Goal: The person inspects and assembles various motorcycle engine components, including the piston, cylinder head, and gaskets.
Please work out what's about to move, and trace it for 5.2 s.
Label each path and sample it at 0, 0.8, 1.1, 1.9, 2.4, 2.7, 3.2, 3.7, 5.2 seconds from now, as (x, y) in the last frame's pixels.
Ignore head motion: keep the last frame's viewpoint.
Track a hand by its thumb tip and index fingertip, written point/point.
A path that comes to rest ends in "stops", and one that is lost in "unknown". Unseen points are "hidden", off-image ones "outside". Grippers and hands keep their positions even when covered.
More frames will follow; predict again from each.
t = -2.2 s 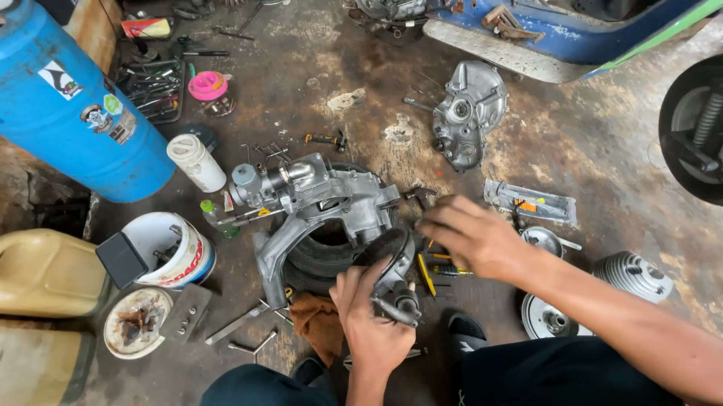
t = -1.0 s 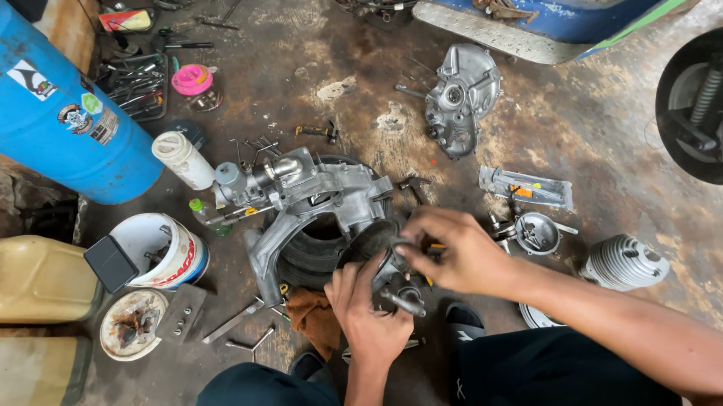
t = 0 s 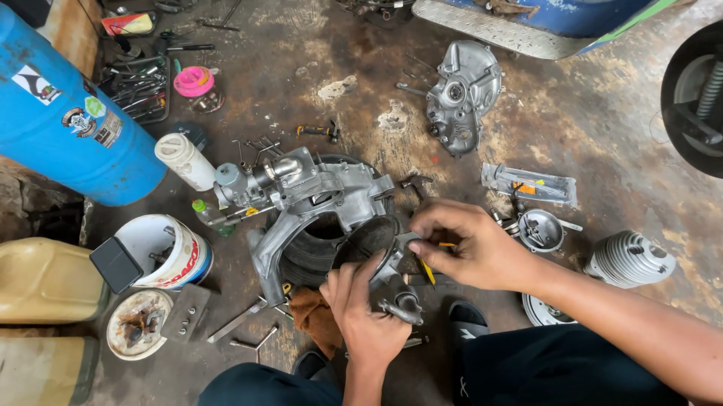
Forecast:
small thin gray scraper blade: (408, 238) (388, 252) (387, 253) (390, 256) (400, 223) (420, 216) (404, 247) (420, 209) (390, 251)
left hand: (412, 288)/(383, 253) (413, 284)/(380, 255) (415, 282)/(378, 252) (410, 286)/(379, 255) (418, 292)/(389, 258) (413, 285)/(386, 257) (407, 282)/(381, 255) (406, 283)/(379, 255) (400, 276)/(369, 252)
right hand: (413, 250)/(415, 238) (400, 266)/(414, 256) (400, 264)/(415, 254) (399, 267)/(407, 257) (404, 228)/(417, 229) (426, 225)/(434, 211) (408, 262)/(421, 252) (425, 221)/(434, 214) (419, 262)/(396, 251)

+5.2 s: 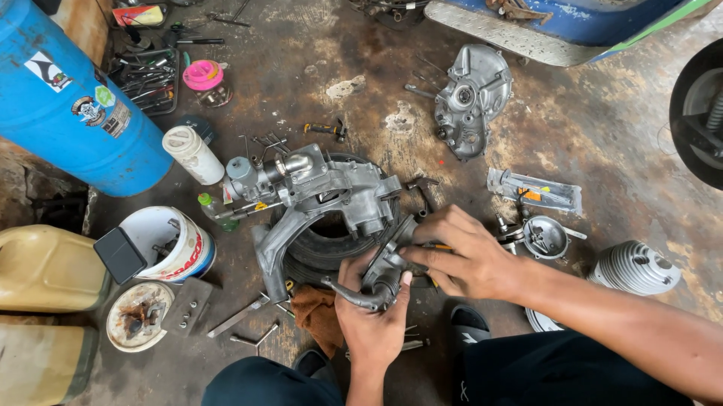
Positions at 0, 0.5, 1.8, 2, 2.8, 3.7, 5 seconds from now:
small thin gray scraper blade: (400, 251) hidden (419, 233) hidden hidden hidden hidden
right hand: (428, 263)/(406, 251) (426, 264)/(406, 256) (428, 243)/(427, 231) (424, 254)/(424, 245) (419, 261)/(415, 256) (432, 262)/(421, 253) (425, 268)/(416, 263)

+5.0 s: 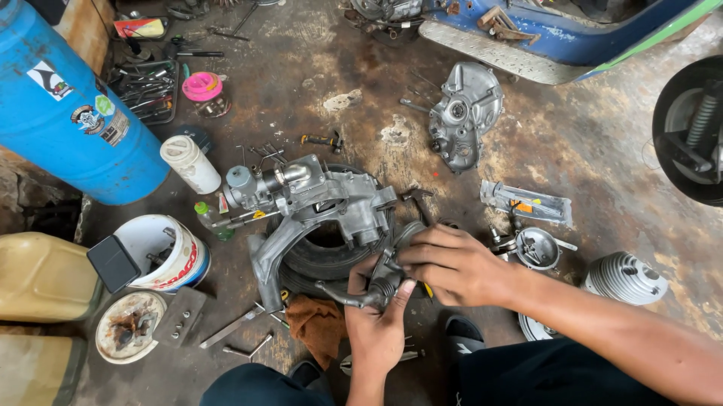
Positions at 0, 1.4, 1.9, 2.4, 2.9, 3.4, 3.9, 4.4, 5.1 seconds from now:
right hand: (423, 275)/(414, 271) (427, 268)/(402, 244) (417, 261)/(408, 249) (426, 265)/(406, 247) (425, 267)/(400, 256) (419, 267)/(398, 262) (419, 265)/(402, 258) (432, 249)/(409, 242) (422, 264)/(401, 260)

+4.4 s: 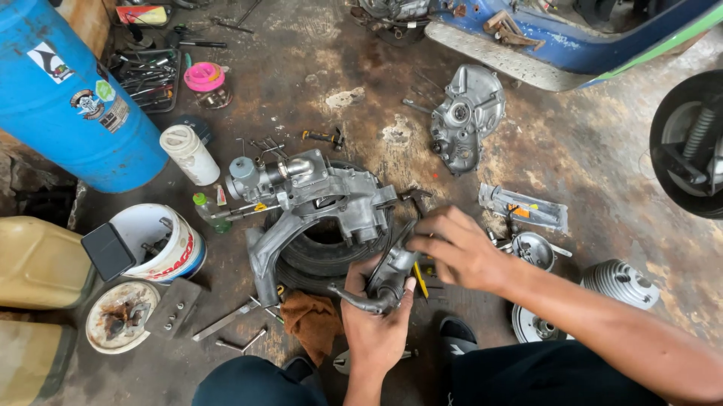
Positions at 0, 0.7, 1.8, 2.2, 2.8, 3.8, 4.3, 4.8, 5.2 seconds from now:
left hand: (412, 283)/(385, 258) (411, 282)/(385, 259) (413, 282)/(387, 260) (412, 285)/(386, 261) (411, 286)/(387, 260) (410, 288)/(385, 262) (387, 292)/(369, 267) (403, 301)/(384, 273) (413, 290)/(388, 268)
right hand: (434, 248)/(412, 240) (424, 262)/(404, 258) (430, 242)/(414, 235) (429, 258)/(410, 247) (438, 252)/(413, 243) (435, 251)/(412, 246) (474, 206)/(473, 196) (439, 255)/(431, 247) (434, 257)/(415, 252)

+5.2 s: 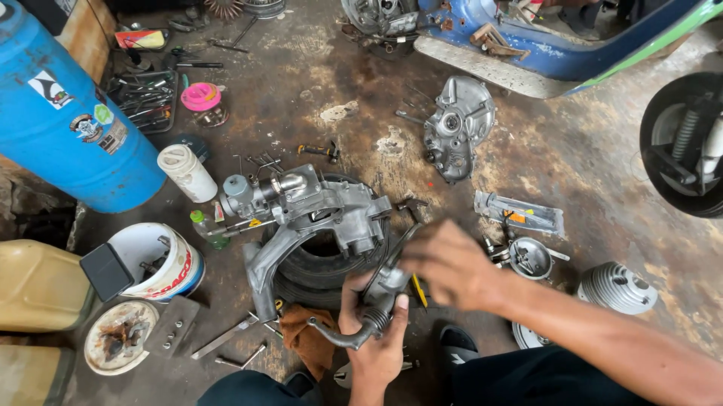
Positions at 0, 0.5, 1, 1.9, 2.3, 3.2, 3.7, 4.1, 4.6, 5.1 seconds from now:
gray metal clutch cover with lever: (386, 282) (379, 281) (379, 279) (375, 268) (392, 268) (390, 273) (389, 264) (392, 247) (419, 260) (405, 312)
small thin gray scraper blade: hidden hidden hidden hidden (415, 226) (450, 197) (468, 181) (462, 183) (459, 180) (391, 203)
left hand: (405, 299)/(380, 278) (398, 296)/(379, 276) (400, 294)/(378, 275) (394, 289)/(371, 271) (400, 291)/(375, 272) (398, 292)/(375, 272) (372, 291)/(360, 262) (334, 247)/(344, 226) (396, 311)/(389, 309) (397, 283)/(396, 253)
right hand: (425, 265)/(405, 260) (412, 271)/(393, 275) (412, 267)/(393, 273) (410, 280)/(394, 263) (430, 234)/(420, 224) (419, 264)/(398, 252) (473, 189)/(470, 181) (454, 188)/(451, 184) (463, 177)/(463, 172) (388, 207)/(384, 205)

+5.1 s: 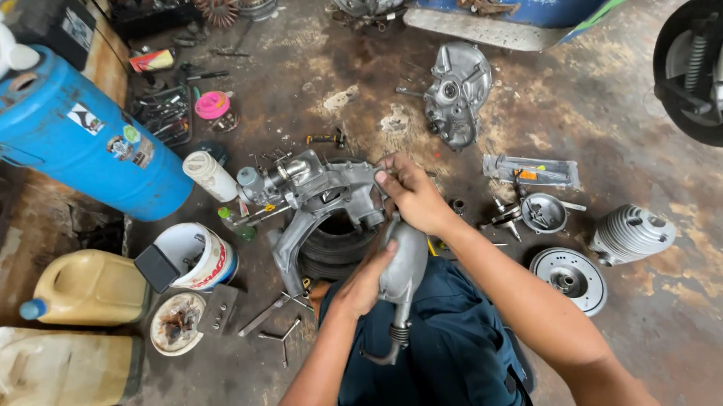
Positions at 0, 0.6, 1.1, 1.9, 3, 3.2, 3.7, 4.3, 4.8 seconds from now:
gray metal clutch cover with lever: (403, 266) (389, 256) (395, 259) (397, 257) (398, 258) (396, 256) (398, 252) (389, 253) (392, 250)
small thin gray scraper blade: (381, 171) (403, 232) (401, 231) (413, 245) (411, 243) (397, 258) (397, 264) (394, 254) (398, 262)
left hand: (391, 241)/(394, 218) (372, 232)/(391, 212) (382, 233)/(399, 219) (384, 228)/(391, 211) (384, 231)/(386, 208) (381, 231)/(387, 209) (383, 233)/(390, 210) (369, 231)/(388, 208) (380, 234)/(380, 209)
right hand: (378, 175)/(376, 175) (407, 236)/(407, 228) (403, 243)/(412, 238) (419, 251)/(429, 247) (415, 242)/(425, 242) (398, 265)/(408, 261) (396, 266)/(415, 266) (391, 262)/(406, 259) (396, 261)/(412, 264)

